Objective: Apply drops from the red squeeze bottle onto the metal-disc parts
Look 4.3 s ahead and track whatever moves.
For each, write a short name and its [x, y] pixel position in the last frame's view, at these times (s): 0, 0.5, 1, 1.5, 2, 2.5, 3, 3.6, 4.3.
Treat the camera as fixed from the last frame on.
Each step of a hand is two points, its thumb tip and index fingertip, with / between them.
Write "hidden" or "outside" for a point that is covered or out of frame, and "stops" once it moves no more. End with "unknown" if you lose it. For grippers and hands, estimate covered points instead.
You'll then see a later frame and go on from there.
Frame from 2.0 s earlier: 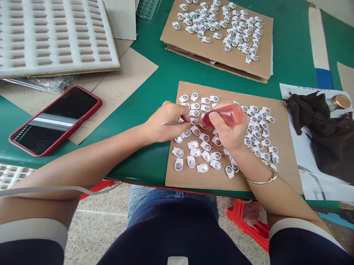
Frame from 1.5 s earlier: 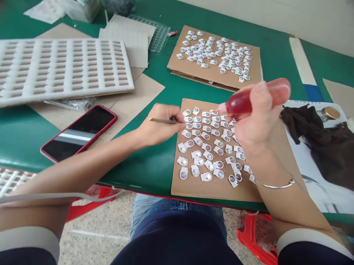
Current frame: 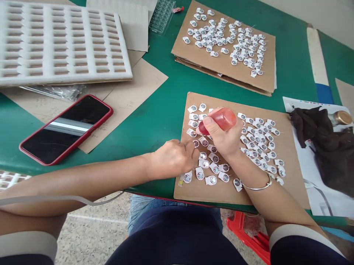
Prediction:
metal tweezers: [188, 161] [188, 162] [188, 162] [188, 162] [187, 159] [186, 158] [180, 151] [178, 150] [170, 125]
left hand: [190, 152]/[187, 157] [190, 151]/[188, 156] [189, 151]/[187, 155] [191, 151]/[188, 153] [187, 150]/[187, 155] [188, 150]/[188, 153] [187, 145]/[187, 146] [190, 145]/[190, 145] [187, 134]/[184, 134]
right hand: [203, 120]/[207, 118] [201, 120]/[206, 119] [204, 119]/[207, 118] [205, 116]/[208, 116] [204, 117]/[211, 118] [203, 121]/[211, 121] [203, 124]/[211, 123] stops

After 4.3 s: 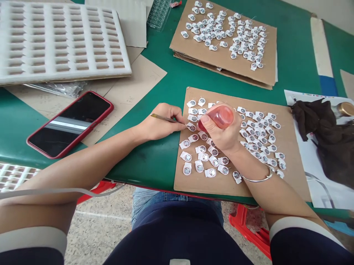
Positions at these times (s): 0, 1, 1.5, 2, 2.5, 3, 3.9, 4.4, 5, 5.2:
red squeeze bottle: [217, 117] [217, 117] [216, 118] [256, 100] outside outside outside outside outside outside
metal tweezers: [169, 119] [168, 117] [168, 116] [163, 114] [152, 97] [156, 94] [165, 87] [170, 87] [168, 86] [166, 87]
left hand: [186, 127]/[183, 127] [185, 125]/[183, 125] [186, 126]/[182, 125] [185, 123]/[181, 121] [176, 103]/[169, 102] [177, 97]/[169, 93] [187, 88]/[177, 88] [190, 90]/[182, 91] [188, 91]/[182, 89] [185, 92]/[179, 88]
right hand: [201, 117]/[207, 117] [200, 117]/[206, 117] [199, 118]/[205, 116] [266, 82]/[247, 96] outside outside [334, 121]/[331, 113] outside outside outside

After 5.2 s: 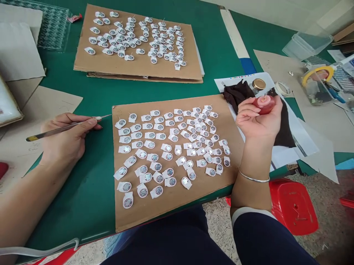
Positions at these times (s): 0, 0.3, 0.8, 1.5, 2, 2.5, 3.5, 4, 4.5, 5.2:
red squeeze bottle: [265, 104] [262, 104] [252, 105] [197, 104] [188, 112] [176, 119] [171, 124] [172, 122] [173, 121] [176, 121]
metal tweezers: [66, 128] [68, 129] [73, 131] [140, 157] [148, 161] [155, 163] [159, 168] stops
left hand: [102, 122]/[94, 120] [100, 121]/[93, 119] [101, 122]/[96, 122] [150, 149]/[153, 148] [154, 153]/[157, 154] [154, 156]/[158, 158] [158, 157]/[159, 161] [158, 157]/[159, 161] [157, 156]/[159, 161] [154, 157]/[158, 160]
right hand: [278, 96]/[262, 98] [277, 94]/[254, 97] [276, 95]/[259, 106] [196, 88]/[190, 102] [181, 106]/[177, 108] [163, 118]/[169, 118] [157, 128]/[164, 124] [158, 126]/[165, 122] [158, 123]/[166, 123] [160, 125]/[168, 123]

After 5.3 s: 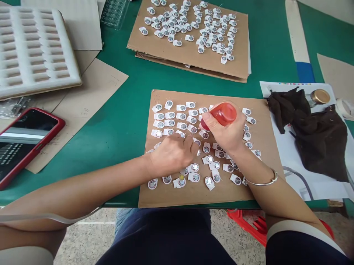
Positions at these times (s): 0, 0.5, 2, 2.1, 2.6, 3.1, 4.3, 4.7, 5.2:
red squeeze bottle: [220, 116] [245, 108] [221, 131] [221, 131] [222, 131] [224, 128] stops
metal tweezers: [189, 156] [180, 131] [173, 125] stops
left hand: [187, 145]/[187, 150] [186, 134]/[189, 136] [182, 131]/[186, 133] stops
right hand: [202, 116]/[210, 115] [223, 108]/[231, 97] [206, 134]/[213, 124] [206, 134]/[213, 124] [209, 133]/[213, 125] [214, 127]/[215, 122] [214, 127]/[217, 123] [215, 127]/[218, 122] [214, 130]/[218, 124]

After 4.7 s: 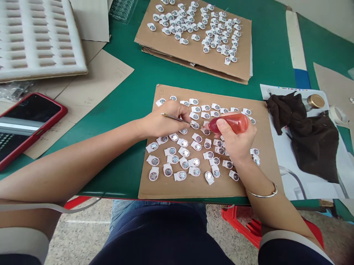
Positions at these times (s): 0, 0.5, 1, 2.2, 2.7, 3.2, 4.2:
red squeeze bottle: [228, 124] [228, 125] [228, 125] [236, 102] [219, 107] [209, 112] [207, 111]
metal tweezers: [176, 119] [176, 118] [176, 118] [167, 132] [175, 142] [181, 147] [180, 147]
left hand: [187, 126]/[190, 127] [187, 126]/[189, 128] [187, 126]/[189, 127] [178, 128]/[179, 129] [177, 133]/[178, 136] [181, 137]/[179, 143] [179, 136]/[179, 143]
right hand: [218, 122]/[220, 118] [216, 124]/[220, 119] [216, 123]/[220, 119] [233, 91]/[230, 94] [206, 104]/[209, 104] [195, 110]/[201, 108] [194, 109]/[199, 109]

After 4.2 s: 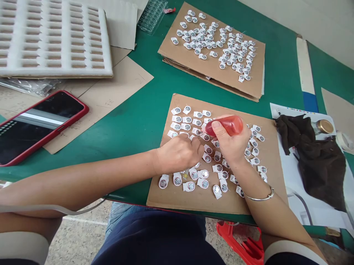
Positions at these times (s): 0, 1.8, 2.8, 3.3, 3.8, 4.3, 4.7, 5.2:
red squeeze bottle: [225, 126] [248, 130] [225, 133] [226, 134] [227, 133] stops
metal tweezers: [194, 157] hidden [196, 107] stops
right hand: [213, 122]/[216, 122] [238, 123]/[238, 121] [211, 134]/[219, 126] [211, 134]/[218, 128] [215, 132]/[219, 127] [218, 130]/[220, 126] stops

